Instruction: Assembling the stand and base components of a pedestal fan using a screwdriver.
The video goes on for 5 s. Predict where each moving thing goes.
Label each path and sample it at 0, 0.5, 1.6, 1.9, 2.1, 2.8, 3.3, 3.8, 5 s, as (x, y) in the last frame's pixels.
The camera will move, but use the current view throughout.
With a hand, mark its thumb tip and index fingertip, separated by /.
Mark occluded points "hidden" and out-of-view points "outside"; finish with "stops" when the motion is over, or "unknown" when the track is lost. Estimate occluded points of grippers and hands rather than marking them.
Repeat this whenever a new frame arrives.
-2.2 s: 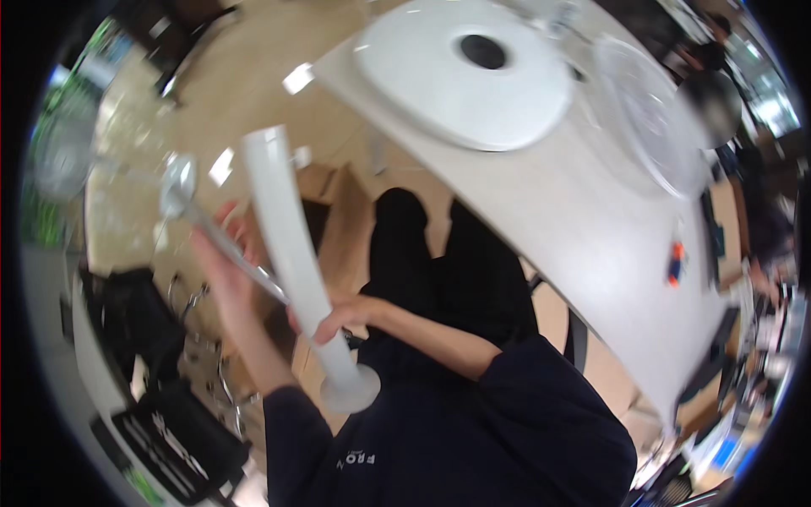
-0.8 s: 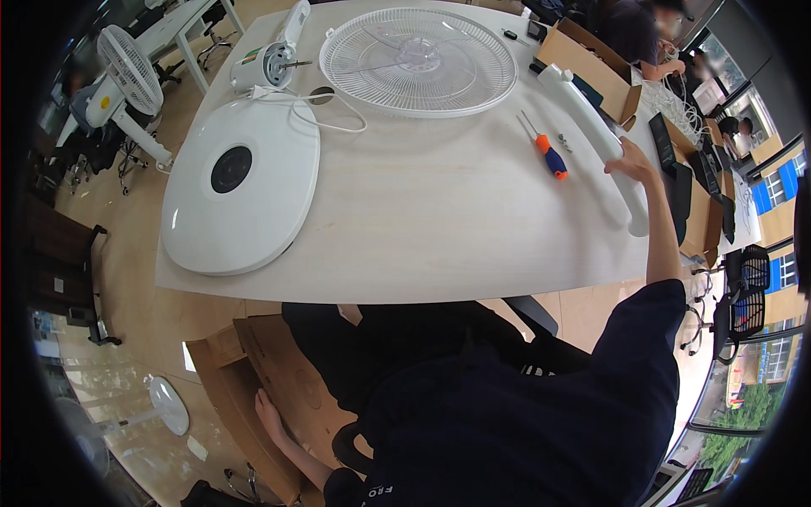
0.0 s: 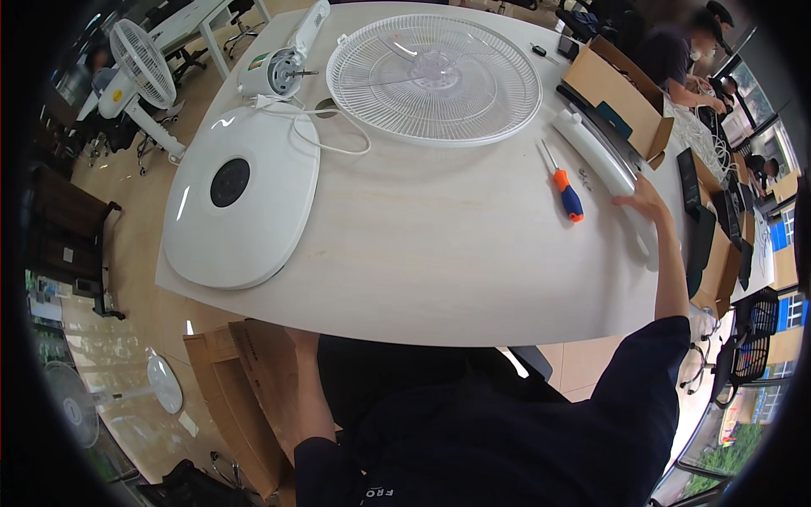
white plastic fan column: (613, 175) (615, 171) (625, 187) stops
large cardboard box: (247, 399) (250, 402) (269, 418) (281, 411) (283, 402) (301, 379) (308, 394) (312, 397) (275, 383)
white round spinner cap: hidden hidden (274, 416) (274, 416) (274, 416) hidden hidden hidden (346, 400)
left hand: (315, 307)/(304, 300) (315, 296)/(306, 289) (308, 432)/(301, 426) (311, 421)/(303, 412) (320, 422)/(326, 417) (339, 394)/(324, 393) (357, 409)/(344, 406) (359, 405)/(347, 402) (355, 399)/(346, 398)
right hand: (615, 202)/(631, 181) (622, 197)/(628, 179) (353, 336)/(345, 297) (275, 396)/(268, 383) (288, 402)/(283, 395) (324, 430)/(308, 418) (330, 438)/(317, 429) (345, 441)/(329, 435) (306, 430)/(296, 417)

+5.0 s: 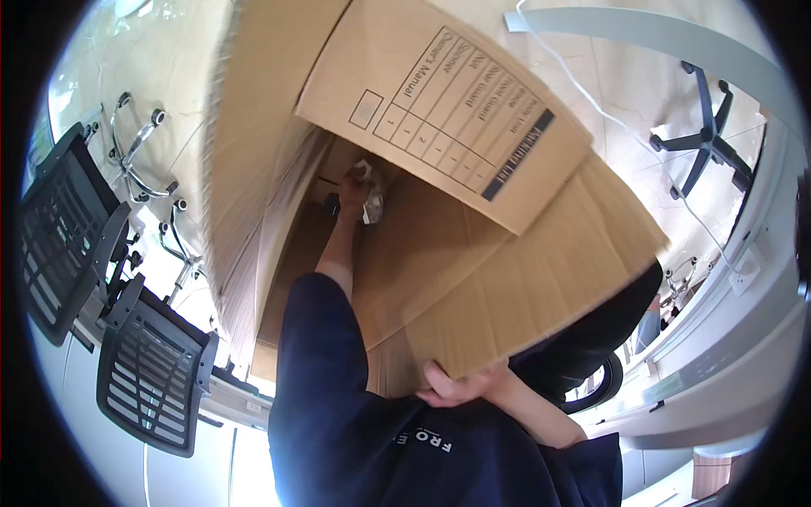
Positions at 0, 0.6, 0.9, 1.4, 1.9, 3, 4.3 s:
large cardboard box: (399, 209) (393, 307) (393, 307) (393, 307) (393, 307) (393, 307) (403, 207)
white vented motor cover: (373, 203) (397, 462) outside (605, 428) (606, 417) (608, 425) (608, 425)
white round spinner cap: (362, 170) (269, 319) (492, 473) hidden hidden hidden hidden
white plastic ring nut: hidden (303, 397) outside (599, 449) (625, 422) hidden hidden
left hand: (373, 181)/(363, 165) (327, 359)/(294, 341) outside (621, 411)/(624, 405) (605, 413)/(623, 404) (474, 415)/(491, 419) (344, 208)/(346, 192)
right hand: (420, 384)/(426, 362) (419, 399)/(465, 357) (518, 485)/(545, 457) (603, 430)/(600, 422) (604, 416)/(594, 416) (619, 409)/(621, 410) (463, 385)/(479, 370)

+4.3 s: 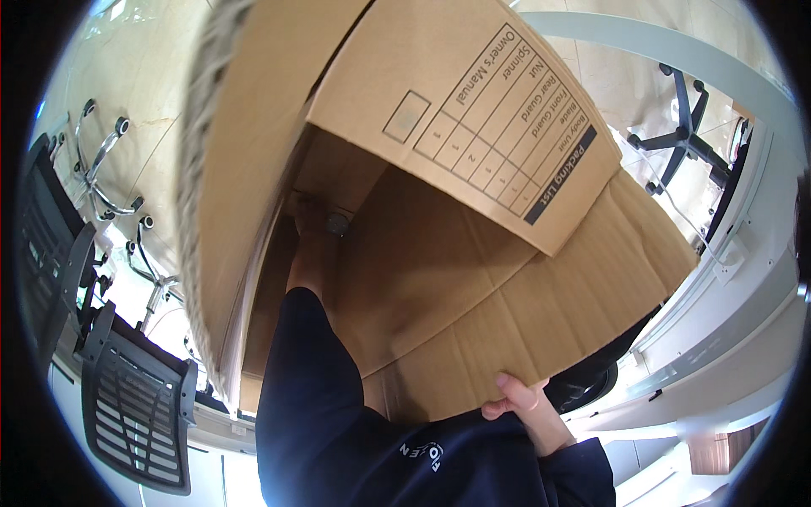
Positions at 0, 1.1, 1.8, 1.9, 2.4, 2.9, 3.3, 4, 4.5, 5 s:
large cardboard box: (399, 222) (406, 333) stops
gray metal disc with holes: (337, 223) (346, 248) (587, 460) (595, 462) (631, 421) (650, 380) (648, 377) (650, 375) (652, 395) (652, 395)
dark star-shaped knob: hidden (337, 250) (577, 454) (584, 458) (615, 426) (620, 401) (622, 399) (624, 397) (628, 405) (629, 403)
left hand: (318, 220)/(319, 202) (332, 241)/(335, 233) (575, 460)/(571, 446) (581, 468)/(579, 450) (632, 416)/(644, 403) (654, 378)/(657, 369) (650, 372)/(661, 363) (653, 369)/(663, 362) (582, 483)/(585, 484) outside
right hand: (472, 401)/(489, 385) (470, 341)/(495, 316) (561, 464)/(596, 438) (571, 464)/(597, 442) (622, 428)/(629, 414) (628, 403)/(629, 397) (627, 396)/(633, 392) (623, 396)/(634, 392) (629, 401)/(635, 410) (631, 402)/(636, 404)

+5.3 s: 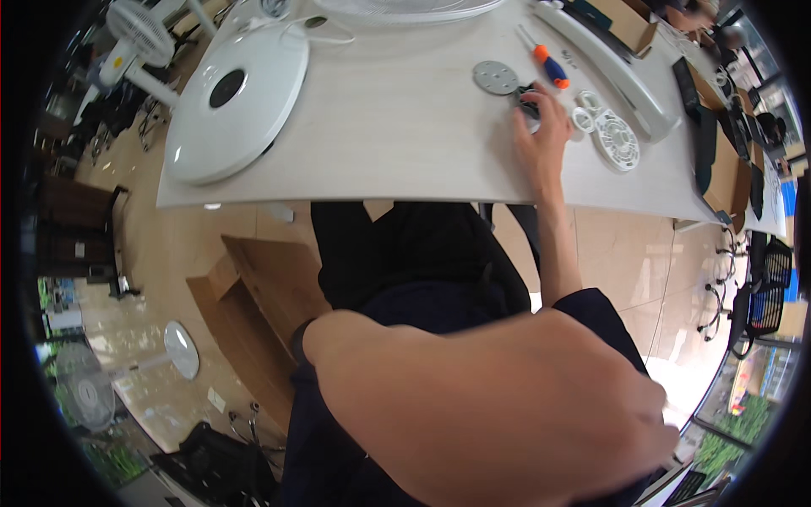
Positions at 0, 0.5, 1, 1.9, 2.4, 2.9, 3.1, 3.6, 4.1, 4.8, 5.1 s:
white plastic fan column: (608, 66) (608, 66) (607, 72) (411, 118) (331, 162) (293, 180) (302, 196) (355, 268) (349, 242) (409, 245) (424, 236)
gray metal disc with holes: (495, 77) (495, 77) (495, 77) (495, 77) (495, 77) (495, 77) (495, 85) (482, 81) (443, 86) (436, 190) (487, 187)
left hand: (555, 467)/(576, 453) (496, 178)/(510, 163) (480, 133)/(483, 117) (563, 156)/(553, 94) (350, 146)/(341, 60) (285, 195)/(268, 146) (313, 205)/(280, 168) (347, 260)/(329, 207) (366, 265)/(358, 197) (414, 265)/(407, 202) (439, 253)/(408, 205)
right hand: (518, 114)/(525, 100) (626, 96)/(639, 76) (633, 114)/(641, 93) (520, 105)/(481, 50) (377, 127)/(350, 100) (495, 98)/(502, 61) (501, 105)/(503, 67) (479, 97)/(497, 76) (442, 72)/(436, 65) (452, 161)/(447, 135) (510, 169)/(497, 146)

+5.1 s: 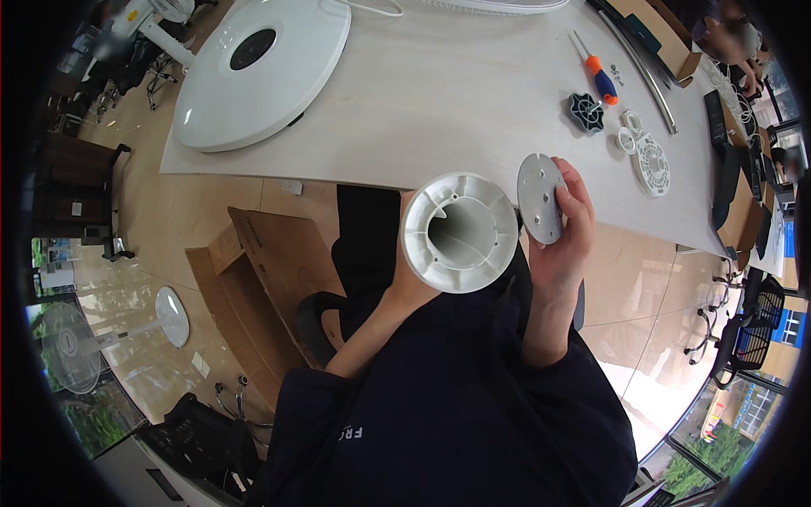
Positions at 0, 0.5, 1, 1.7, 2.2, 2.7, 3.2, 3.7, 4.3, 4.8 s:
white plastic fan column: (456, 234) (443, 216) (455, 225) (455, 223) (443, 225) (438, 225) (428, 222) (405, 228) (413, 228) (430, 222)
gray metal disc with holes: (541, 199) (536, 238) (478, 248) (456, 243) (435, 227) (418, 198) (432, 183) (415, 206) (419, 203) (420, 183)
small silver screw: hidden hidden hidden hidden hidden hidden hidden hidden (627, 96) (495, 190)
left hand: (474, 256)/(446, 202) (467, 243)/(452, 213) (474, 239)/(439, 196) (475, 243)/(444, 192) (437, 237)/(408, 171) (422, 231)/(408, 194) (411, 216)/(411, 176) (392, 232)/(412, 220) (398, 232)/(419, 219) (415, 227)/(437, 211)
right hand: (566, 185)/(554, 158) (534, 209)/(542, 178) (492, 229)/(502, 198) (470, 219)/(485, 186) (446, 222)/(467, 182) (448, 224)/(455, 181) (436, 212)/(441, 172) (643, 97)/(641, 89) (630, 94)/(632, 92) (515, 200)/(507, 182)

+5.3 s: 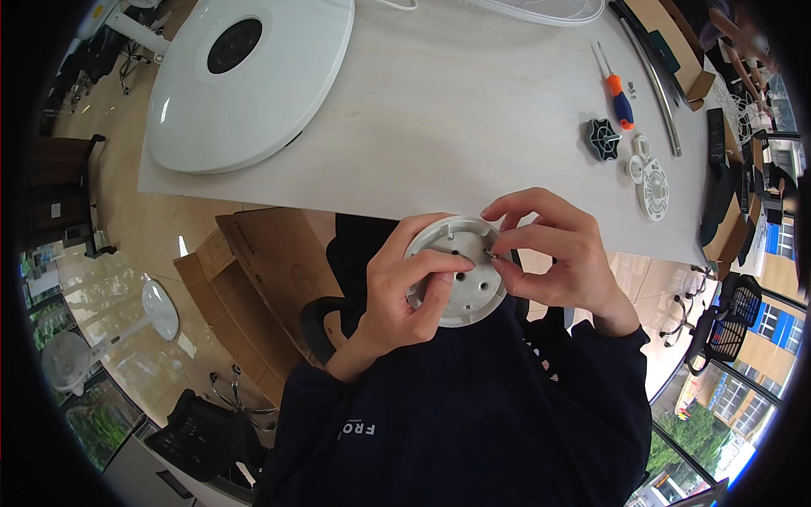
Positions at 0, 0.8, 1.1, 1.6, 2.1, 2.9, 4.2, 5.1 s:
small silver screw: (490, 253) (478, 251) (479, 250) (473, 252) (478, 251) (487, 250) (483, 243) hidden
orange and blue screwdriver: (618, 96) (618, 96) (618, 96) (618, 96) (640, 87) (630, 232) (571, 305) (564, 285)
left hand: (446, 272)/(466, 265) (444, 269)/(464, 262) (444, 270)/(464, 262) (433, 268)/(458, 249) (433, 276)/(471, 246) (438, 272)/(480, 245) (433, 267)/(478, 239) (474, 258)/(489, 242)
right hand: (503, 261)/(499, 249) (490, 259)/(485, 244) (488, 259)/(485, 244) (647, 112)/(651, 103) (640, 90)/(650, 94) (675, 275)/(638, 167) (529, 387)/(563, 314) (531, 336)/(568, 293)

